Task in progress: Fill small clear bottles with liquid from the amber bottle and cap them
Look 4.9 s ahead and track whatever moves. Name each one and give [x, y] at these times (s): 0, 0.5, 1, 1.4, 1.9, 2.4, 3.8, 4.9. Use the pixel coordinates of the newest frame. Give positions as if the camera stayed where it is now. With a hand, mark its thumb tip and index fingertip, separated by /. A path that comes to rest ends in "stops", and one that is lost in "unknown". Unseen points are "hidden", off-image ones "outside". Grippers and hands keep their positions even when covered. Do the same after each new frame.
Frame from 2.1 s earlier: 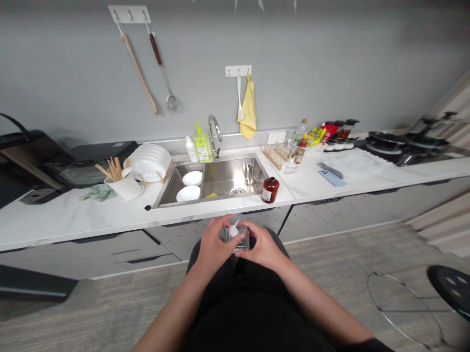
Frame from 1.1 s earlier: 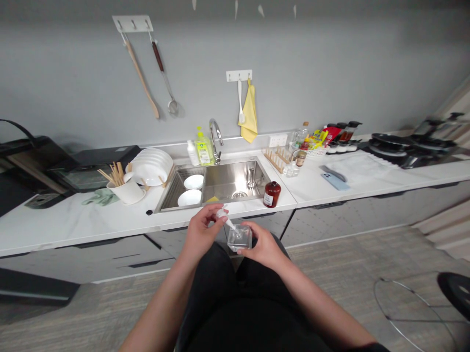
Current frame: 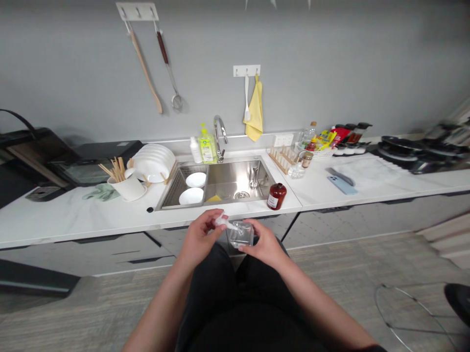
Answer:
small clear square bottle: [242, 235] [237, 228] [238, 221] [240, 219] [239, 219] [240, 219] [216, 220] [221, 164]
white pump cap with tube: [222, 222] [193, 222] [133, 218] [142, 219] [143, 220] [143, 214] stops
amber bottle with white label: [276, 197] [276, 197] [276, 197] [276, 197] [276, 197] [276, 197] [278, 195] [237, 170]
left hand: [226, 225]/[222, 213] [193, 220]/[190, 217] [136, 219]/[134, 220] [147, 217]/[144, 214] [149, 218]/[145, 214] [194, 221]/[187, 208] [219, 229]/[211, 212] [225, 169]/[219, 161]
right hand: [238, 248]/[242, 224] [235, 239]/[238, 218] [236, 232]/[240, 213] [238, 228]/[242, 211] [238, 229]/[241, 211] [237, 231]/[240, 210] [268, 202]/[287, 185] [235, 176]/[234, 165]

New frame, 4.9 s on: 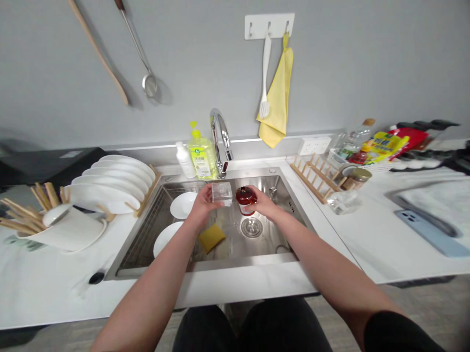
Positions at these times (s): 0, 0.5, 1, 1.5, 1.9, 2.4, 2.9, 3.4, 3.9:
small clear square bottle: [221, 194] [225, 198] stops
left hand: [227, 204]/[218, 187] [228, 208]/[222, 191] [230, 210]/[226, 193] [231, 212]/[227, 193] [231, 212]/[224, 193] [232, 212]/[227, 191] stops
right hand: [243, 211]/[242, 190] [245, 215]/[243, 195] [244, 216]/[242, 198] [246, 217]/[242, 199] stops

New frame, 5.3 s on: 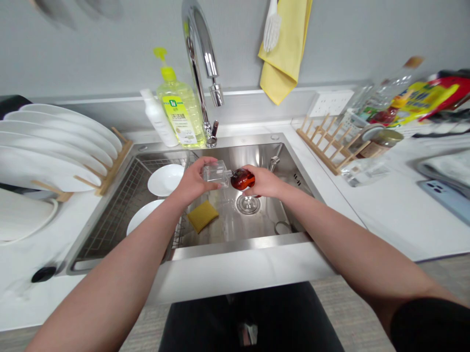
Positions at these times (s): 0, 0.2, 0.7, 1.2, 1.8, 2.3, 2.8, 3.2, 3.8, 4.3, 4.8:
left hand: [222, 187]/[216, 162] [222, 187]/[217, 162] [223, 187]/[218, 161] [223, 187]/[218, 161] [223, 187]/[219, 160] [223, 186]/[214, 157] [223, 185]/[211, 157] [223, 184]/[213, 160] [223, 184]/[215, 153] stops

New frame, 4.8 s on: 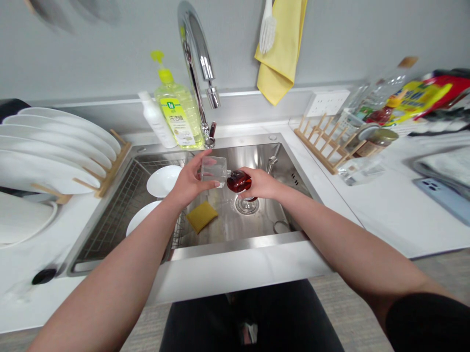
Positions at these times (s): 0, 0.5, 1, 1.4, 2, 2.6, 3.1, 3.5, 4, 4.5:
left hand: [219, 185]/[212, 150] [222, 185]/[209, 148] [221, 184]/[199, 161] [221, 185]/[199, 161] [222, 183]/[201, 158] [223, 180]/[205, 157] [223, 180]/[205, 156] [223, 181]/[207, 155] stops

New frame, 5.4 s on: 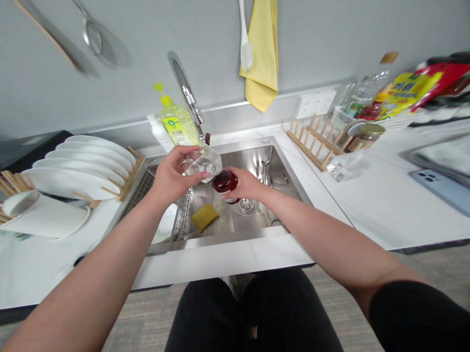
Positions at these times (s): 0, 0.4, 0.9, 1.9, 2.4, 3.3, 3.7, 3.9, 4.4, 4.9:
small clear square bottle: [204, 163] [206, 161] [207, 160] [209, 158] [209, 158] [200, 166] [188, 189] [174, 216] [172, 227] [174, 229]
amber bottle with white label: [225, 183] [226, 182] [225, 182] [225, 182] [225, 181] [226, 181] [226, 185] [230, 184] [289, 221] [381, 229]
right hand: [221, 199]/[219, 176] [220, 198]/[219, 176] [220, 199]/[218, 177] [219, 198]/[219, 177] [220, 197]/[219, 177] [221, 197]/[219, 174] [222, 200]/[220, 176] [225, 195]/[227, 169] [278, 234]/[287, 196] [362, 232]/[373, 203]

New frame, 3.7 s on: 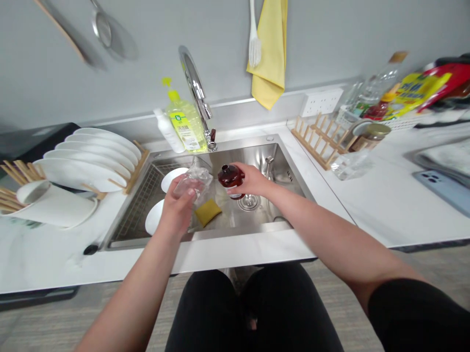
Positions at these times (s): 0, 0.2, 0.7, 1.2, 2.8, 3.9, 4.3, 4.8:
small clear square bottle: [195, 183] [181, 208] [179, 219] [181, 221] [212, 272] [229, 259] [231, 315] outside
white pump cap with tube: [76, 260] [76, 260] [76, 260] [76, 260] [76, 260] [2, 297] outside outside
amber bottle with white label: [231, 180] [236, 179] [295, 211] [378, 220] [396, 210] stops
left hand: [195, 190]/[189, 177] [184, 220]/[169, 203] [187, 231]/[175, 212] [188, 232]/[176, 213] [216, 297]/[201, 246] [12, 291]/[26, 272] outside outside
right hand: [227, 194]/[225, 171] [231, 190]/[232, 165] [284, 227]/[293, 191] [365, 227]/[376, 200] [222, 308]/[224, 251] [230, 289]/[236, 245] [232, 347]/[240, 292] outside

